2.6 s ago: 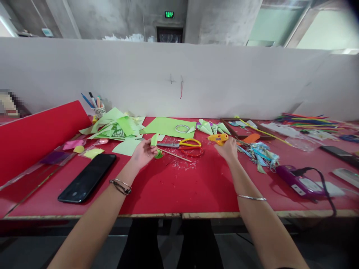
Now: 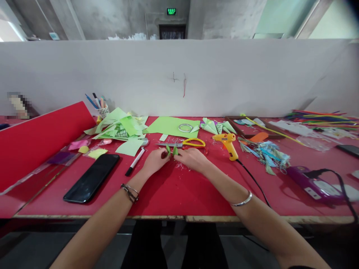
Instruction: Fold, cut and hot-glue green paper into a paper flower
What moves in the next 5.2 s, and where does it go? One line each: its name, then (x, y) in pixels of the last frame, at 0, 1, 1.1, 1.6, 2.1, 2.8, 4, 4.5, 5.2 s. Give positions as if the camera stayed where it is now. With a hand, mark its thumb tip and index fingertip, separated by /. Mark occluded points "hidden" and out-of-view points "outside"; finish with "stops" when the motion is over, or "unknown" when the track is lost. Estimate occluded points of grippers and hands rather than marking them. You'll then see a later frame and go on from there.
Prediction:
folded green paper petal: (168, 149) (169, 156) (169, 157) (171, 157) (171, 157) (172, 156) (172, 155) (175, 158) (174, 154)
left hand: (170, 157)/(168, 158) (169, 162)/(165, 164) (170, 162)/(166, 165) (171, 164)/(170, 163) (170, 163)/(170, 163) (171, 162)/(168, 166) (173, 161)/(169, 164) (163, 153)/(164, 154) (171, 156)/(170, 154)

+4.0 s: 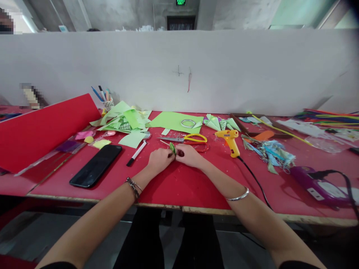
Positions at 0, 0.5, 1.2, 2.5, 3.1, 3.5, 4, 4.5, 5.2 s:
folded green paper petal: (172, 149) (175, 152) (174, 147) (177, 150) (177, 154) (177, 154) stops
left hand: (173, 154)/(170, 157) (163, 146)/(164, 147) (171, 149)/(170, 147) (174, 150)/(174, 154) (175, 152)/(174, 153) (175, 152)/(172, 155) (175, 152)/(171, 155) (176, 154)/(172, 155) (176, 154)/(170, 156)
right hand: (177, 157)/(180, 157) (181, 154)/(183, 154) (177, 150)/(174, 151) (177, 147)/(181, 151) (177, 151)/(178, 153) (177, 152)/(179, 154) (176, 152)/(181, 154) (176, 153)/(178, 155) (175, 149)/(175, 150)

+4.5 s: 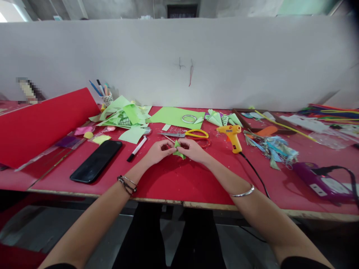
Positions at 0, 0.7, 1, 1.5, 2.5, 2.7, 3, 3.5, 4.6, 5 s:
right hand: (177, 148)/(179, 150) (177, 144)/(176, 146) (178, 143)/(176, 145) (178, 143)/(175, 144) (184, 137)/(181, 142) (181, 138)/(177, 143) (175, 146)/(175, 149) (180, 139)/(179, 142) (178, 141)/(176, 143) (177, 143)/(177, 147)

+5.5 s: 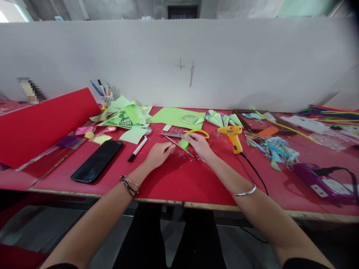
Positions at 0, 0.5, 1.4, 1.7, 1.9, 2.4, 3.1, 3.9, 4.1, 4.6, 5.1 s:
folded green paper petal: (183, 143) (183, 146) (180, 151) (179, 151) (180, 150) (180, 149) (178, 147) (179, 147) (179, 148) (177, 146) (176, 145)
left hand: (176, 146)/(170, 156) (172, 144)/(171, 150) (177, 150)/(176, 154) (177, 147)/(175, 152) (177, 147)/(175, 152) (176, 147)/(175, 152) (175, 146)/(173, 151) (175, 147)/(173, 153) (176, 147)/(173, 153) (174, 144)/(173, 149) (172, 145)/(172, 146)
right hand: (184, 136)/(183, 140) (183, 138)/(181, 141) (179, 143)/(178, 144) (179, 143)/(180, 143) (179, 142)/(181, 143) (182, 139)/(182, 141) (188, 134)/(183, 135) (191, 129)/(184, 137) (182, 137)/(179, 140) stops

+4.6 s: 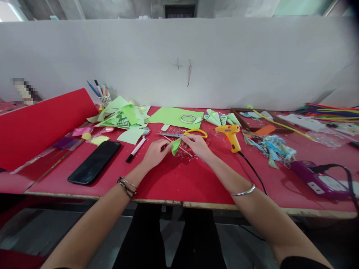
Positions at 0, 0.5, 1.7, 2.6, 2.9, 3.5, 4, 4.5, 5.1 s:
folded green paper petal: (176, 146) (174, 145) (175, 153) (173, 153) (174, 152) (174, 151) (174, 151) (173, 144) (168, 144)
left hand: (173, 144)/(172, 149) (170, 145)/(170, 146) (175, 148)/(166, 156) (175, 146)/(173, 157) (175, 145)/(172, 155) (175, 146)/(171, 154) (175, 144)/(173, 157) (175, 146)/(174, 146) (173, 146)/(174, 143)
right hand: (181, 137)/(180, 143) (179, 139)/(179, 145) (176, 143)/(184, 153) (176, 144)/(181, 154) (176, 143)/(180, 150) (184, 134)/(180, 146) (177, 144)/(178, 148) (178, 141)/(179, 144) (176, 146)/(173, 145)

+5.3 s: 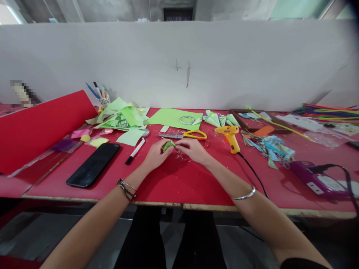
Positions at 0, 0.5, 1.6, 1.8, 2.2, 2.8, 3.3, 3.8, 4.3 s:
folded green paper petal: (168, 146) (170, 146) (173, 152) (172, 151) (173, 151) (171, 151) (173, 152) (173, 150) (175, 149)
left hand: (173, 147)/(174, 145) (174, 147)/(174, 145) (173, 147)/(171, 155) (172, 144)/(168, 159) (175, 149)/(170, 156) (174, 153)/(173, 154) (175, 148)/(171, 158) (175, 149)/(172, 156) (174, 147)/(172, 154)

